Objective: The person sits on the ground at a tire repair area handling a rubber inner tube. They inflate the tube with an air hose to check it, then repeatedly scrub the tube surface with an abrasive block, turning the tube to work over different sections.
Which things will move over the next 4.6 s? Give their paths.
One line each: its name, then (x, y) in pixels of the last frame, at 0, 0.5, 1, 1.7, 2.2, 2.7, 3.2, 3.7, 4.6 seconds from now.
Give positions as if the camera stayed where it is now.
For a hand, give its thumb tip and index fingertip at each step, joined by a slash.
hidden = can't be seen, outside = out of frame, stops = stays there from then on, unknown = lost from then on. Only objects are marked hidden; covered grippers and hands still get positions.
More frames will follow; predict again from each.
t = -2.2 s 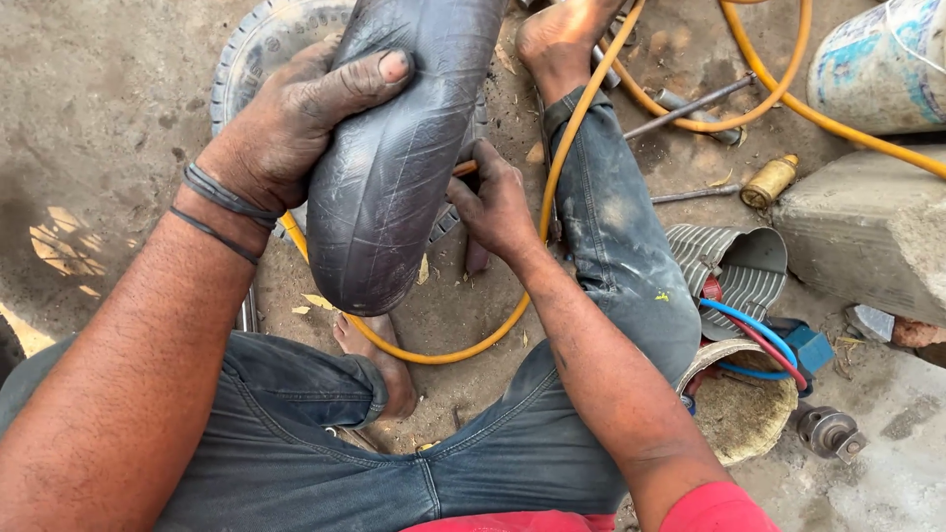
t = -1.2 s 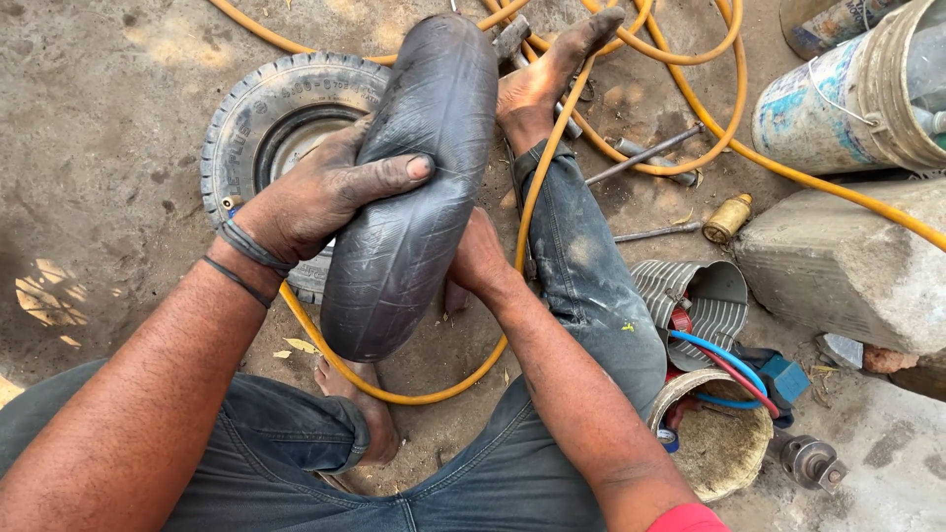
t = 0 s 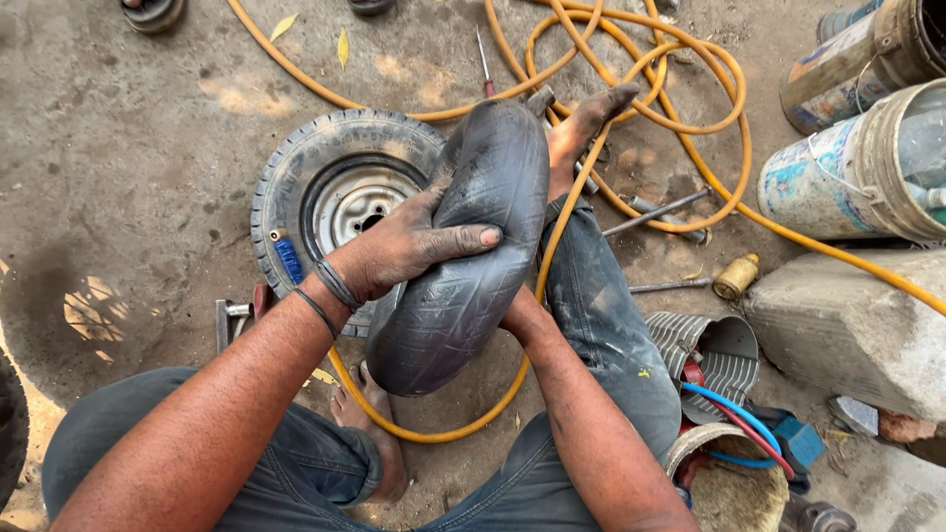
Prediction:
black rubber inner tube: (464, 248) (462, 249) (461, 254) (465, 253) (467, 257) (468, 258) (463, 252) (354, 236) (359, 235)
sanding block with maroon sandpaper: hidden hidden hidden hidden hidden hidden hidden (478, 316) (518, 278)
left hand: (489, 239)/(490, 203) (495, 233)/(498, 196) (491, 240)/(493, 202) (493, 246)/(495, 213) (496, 256)/(496, 218) (499, 259)/(501, 217) (486, 246)/(495, 221) (433, 298)/(427, 210) (440, 273)/(413, 249)
right hand: (457, 284)/(461, 256) (460, 272)/(462, 246) (460, 272)/(462, 249) (460, 270)/(461, 248) (446, 272)/(447, 248) (438, 277)/(439, 252) (460, 267)/(462, 241) (500, 245)/(503, 228) (502, 280)/(542, 258)

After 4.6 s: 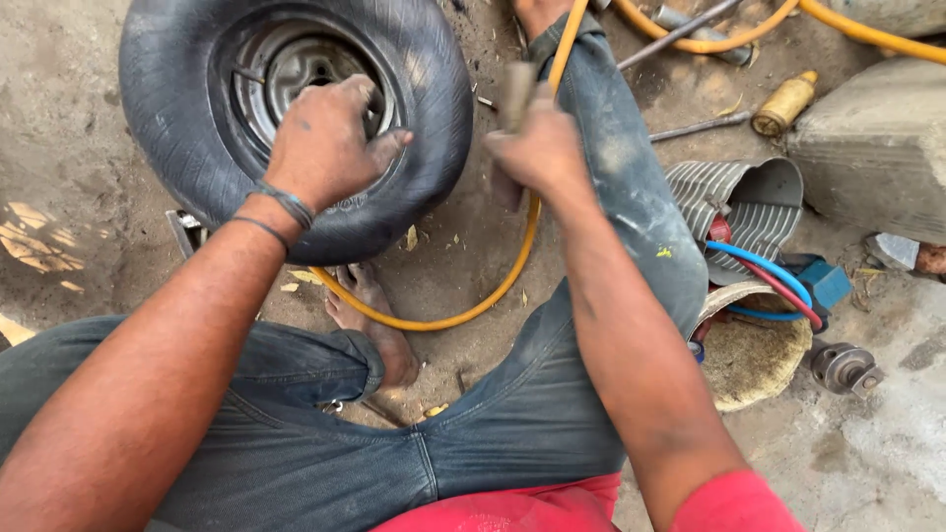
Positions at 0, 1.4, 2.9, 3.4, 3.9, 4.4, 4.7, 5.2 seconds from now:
black rubber inner tube: (296, 103) (296, 103) (296, 103) (292, 102) (372, 184) (426, 197) (424, 188) (432, 200)
sanding block with maroon sandpaper: (511, 133) (461, 111) (530, 129) (507, 145) (472, 179) (454, 149) (430, 182) (447, 144)
left hand: (409, 139)/(368, 110) (433, 124)/(416, 27) (523, 192)/(506, 155) (389, 80)/outside (367, 162)/(324, 108) (402, 168)/(393, 123) (375, 163)/(386, 134) (393, 177)/(411, 152)
right hand: (492, 138)/(541, 102) (483, 95)/(483, 66) (547, 86)/(582, 29) (512, 98)/(559, 28) (473, 112)/(459, 82) (451, 89)/(449, 61) (431, 111)/(428, 72) (473, 81)/(486, 47)

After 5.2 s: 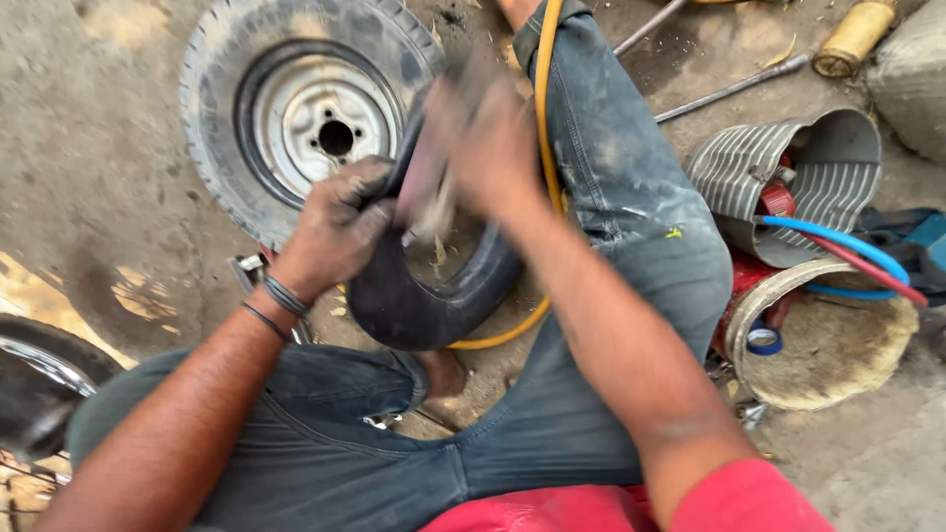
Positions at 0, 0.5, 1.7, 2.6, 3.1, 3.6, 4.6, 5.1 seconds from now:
black rubber inner tube: (436, 222) (430, 206) (426, 216) (419, 214) (419, 222) (421, 224) (431, 227) (432, 223)
sanding block with maroon sandpaper: (432, 170) (452, 159) (433, 185) (441, 226) (465, 130) (446, 215) (445, 205) (433, 186)
left hand: (392, 208)/(405, 180) (390, 194)/(400, 162) (394, 206)/(408, 180) (394, 205)/(405, 148) (402, 208)/(417, 158) (401, 212)/(416, 162) (394, 206)/(400, 177) (396, 198)/(405, 171)
right hand: (443, 105)/(456, 66) (484, 58)/(499, 44) (432, 95)/(443, 73) (438, 125)/(445, 94) (464, 61)/(476, 50) (443, 110)/(448, 89) stops

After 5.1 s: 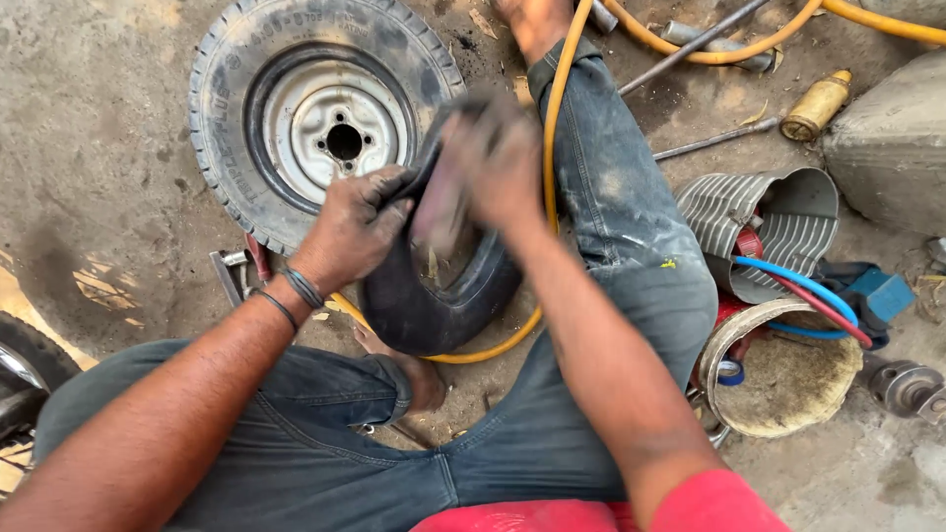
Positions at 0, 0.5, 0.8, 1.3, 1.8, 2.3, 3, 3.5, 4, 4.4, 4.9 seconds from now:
sanding block with maroon sandpaper: (445, 199) (460, 193) (475, 160) (428, 248) (484, 154) (432, 251) (433, 246) (481, 152) (431, 251) (451, 203) (467, 186)
right hand: (462, 132)/(475, 109) (468, 117)/(493, 94) (502, 110)/(512, 100) (426, 158)/(436, 134) (504, 96)/(516, 90) (433, 162)/(438, 141) (439, 157)/(448, 139) (506, 96)/(518, 87) (452, 141)/(461, 121) (478, 116)/(478, 109) (489, 107)/(501, 95)

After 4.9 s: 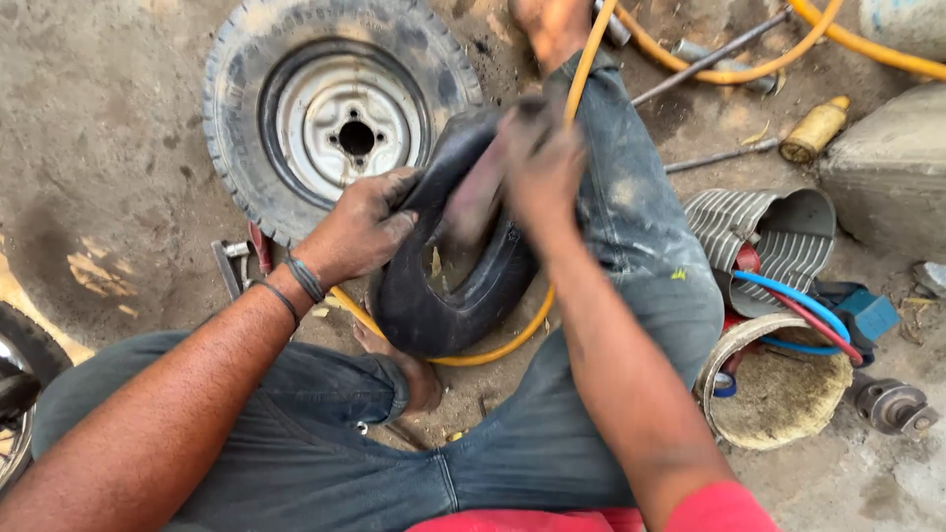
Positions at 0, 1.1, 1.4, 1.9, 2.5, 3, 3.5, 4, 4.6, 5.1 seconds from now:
sanding block with maroon sandpaper: (479, 189) (440, 260) (459, 223) (455, 202) (433, 256) (487, 165) (437, 252) (477, 167) (441, 230) (480, 175)
right hand: (506, 112)/(518, 102) (456, 153)/(464, 136) (470, 141)/(482, 128) (471, 132)/(481, 117) (456, 149)/(467, 136) (503, 119)/(516, 106) (441, 173)/(445, 150) (480, 126)/(490, 114) (451, 146)/(465, 129) (503, 124)/(519, 110)

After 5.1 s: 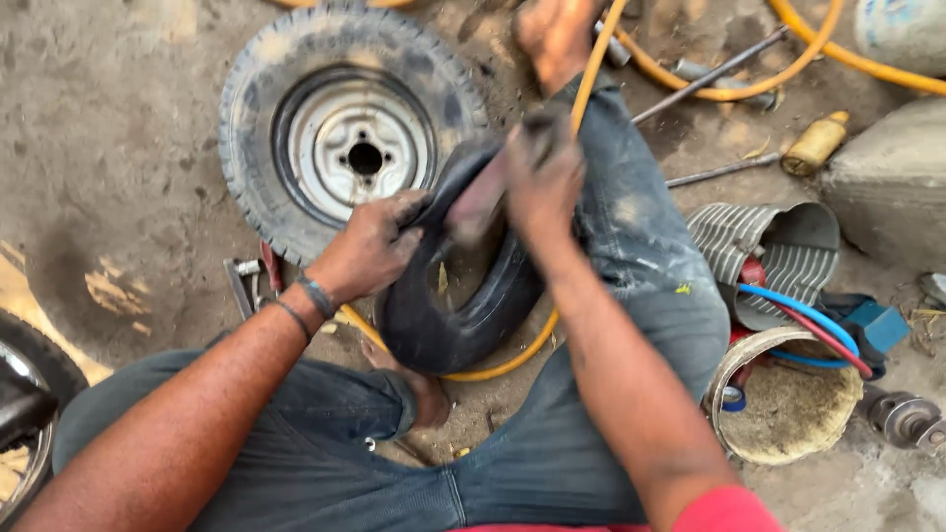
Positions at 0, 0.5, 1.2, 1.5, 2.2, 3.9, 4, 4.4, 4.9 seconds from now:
black rubber inner tube: (463, 259) (469, 254) (468, 257) (432, 221) (423, 212) (423, 212) (423, 212) (423, 212) (425, 202)
sanding block with maroon sandpaper: (485, 195) (444, 260) (440, 260) (533, 169) (532, 194) (562, 172) (558, 175) (545, 182) (504, 216)
left hand: (419, 233)/(437, 202) (416, 234)/(438, 204) (412, 236)/(434, 211) (381, 199)/(396, 155) (293, 144)/(290, 122) unknown
right hand: (507, 145)/(523, 132) (450, 182)/(463, 164) (457, 170)/(469, 159) (577, 109)/(588, 101) (547, 134)/(554, 121) (574, 106)/(583, 94) (569, 109)/(578, 96) (558, 120)/(567, 123) (502, 159)/(505, 141)

